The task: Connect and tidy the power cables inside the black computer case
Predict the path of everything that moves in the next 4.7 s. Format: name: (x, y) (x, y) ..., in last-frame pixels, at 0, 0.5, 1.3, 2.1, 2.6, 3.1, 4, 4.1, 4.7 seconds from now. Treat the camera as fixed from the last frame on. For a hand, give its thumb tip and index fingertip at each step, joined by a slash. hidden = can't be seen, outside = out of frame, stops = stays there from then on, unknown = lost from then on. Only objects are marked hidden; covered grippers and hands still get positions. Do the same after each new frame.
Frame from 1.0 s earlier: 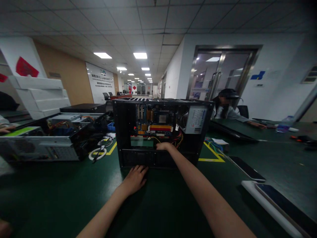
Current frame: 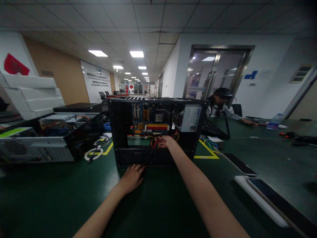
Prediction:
bundle of multicolored power cables: (158, 141) (158, 141) (157, 141) (162, 142) (166, 140) (165, 141) (164, 142) (163, 142) (159, 142)
right hand: (159, 138)/(158, 138) (159, 138)/(158, 138) (160, 136)/(159, 136) (158, 136)/(159, 137) (158, 142)/(157, 141) (154, 150)/(153, 149) (153, 150)/(153, 149) (152, 148)/(153, 148) (159, 139)/(158, 139)

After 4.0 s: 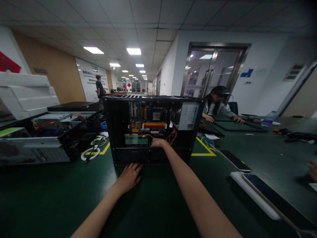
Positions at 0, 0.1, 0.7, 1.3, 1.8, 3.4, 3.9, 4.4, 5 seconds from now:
right hand: (151, 149)/(151, 148) (150, 147)/(151, 146) (157, 138)/(156, 137) (157, 137)/(157, 135) (157, 135)/(156, 134) unknown

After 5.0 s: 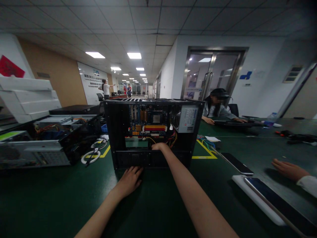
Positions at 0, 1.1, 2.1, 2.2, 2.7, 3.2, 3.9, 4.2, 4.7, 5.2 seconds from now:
bundle of multicolored power cables: (163, 142) (157, 143) (156, 143) (156, 143) (155, 143) (156, 142) (166, 142) (166, 143) (166, 142) (163, 142)
right hand: (153, 154)/(152, 155) (152, 143)/(151, 140) (157, 139)/(157, 137) (158, 139)/(157, 137) (157, 138)/(157, 137) (157, 138)/(157, 136) (170, 133)/(168, 132) (175, 131)/(173, 132) (159, 137)/(158, 138) (152, 152)/(151, 152)

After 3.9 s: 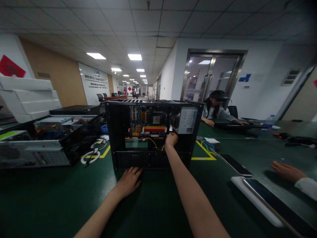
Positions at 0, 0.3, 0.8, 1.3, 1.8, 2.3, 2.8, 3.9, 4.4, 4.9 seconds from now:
bundle of multicolored power cables: (165, 143) (166, 144) (165, 143) (163, 143) (163, 143) (158, 145) (156, 144) stops
right hand: (169, 134)/(167, 133) (175, 132)/(173, 133) (159, 138)/(158, 139) (151, 153)/(151, 152) (151, 153)/(151, 152) (150, 143)/(151, 146) (156, 140)/(156, 139) stops

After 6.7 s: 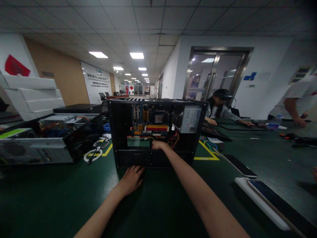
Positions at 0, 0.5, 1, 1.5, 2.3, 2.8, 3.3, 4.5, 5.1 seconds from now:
bundle of multicolored power cables: (164, 142) (164, 142) (163, 142) (157, 143) (157, 143) (157, 142) (157, 142) (168, 141) (166, 142)
right hand: (151, 150)/(149, 149) (153, 153)/(151, 153) (152, 150)/(152, 150) (158, 139)/(157, 139) (159, 139)/(159, 138) (160, 138)/(159, 137) (159, 137)/(158, 136) (165, 135)/(165, 134) (154, 145)/(152, 144)

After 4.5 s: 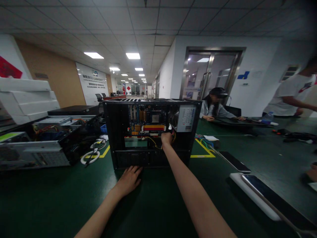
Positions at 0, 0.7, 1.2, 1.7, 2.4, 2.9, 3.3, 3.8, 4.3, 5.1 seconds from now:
bundle of multicolored power cables: (165, 141) (164, 141) (162, 142) (159, 142) (156, 143) stops
right hand: (162, 135)/(162, 133) (152, 144)/(150, 144) (150, 153)/(149, 152) unknown

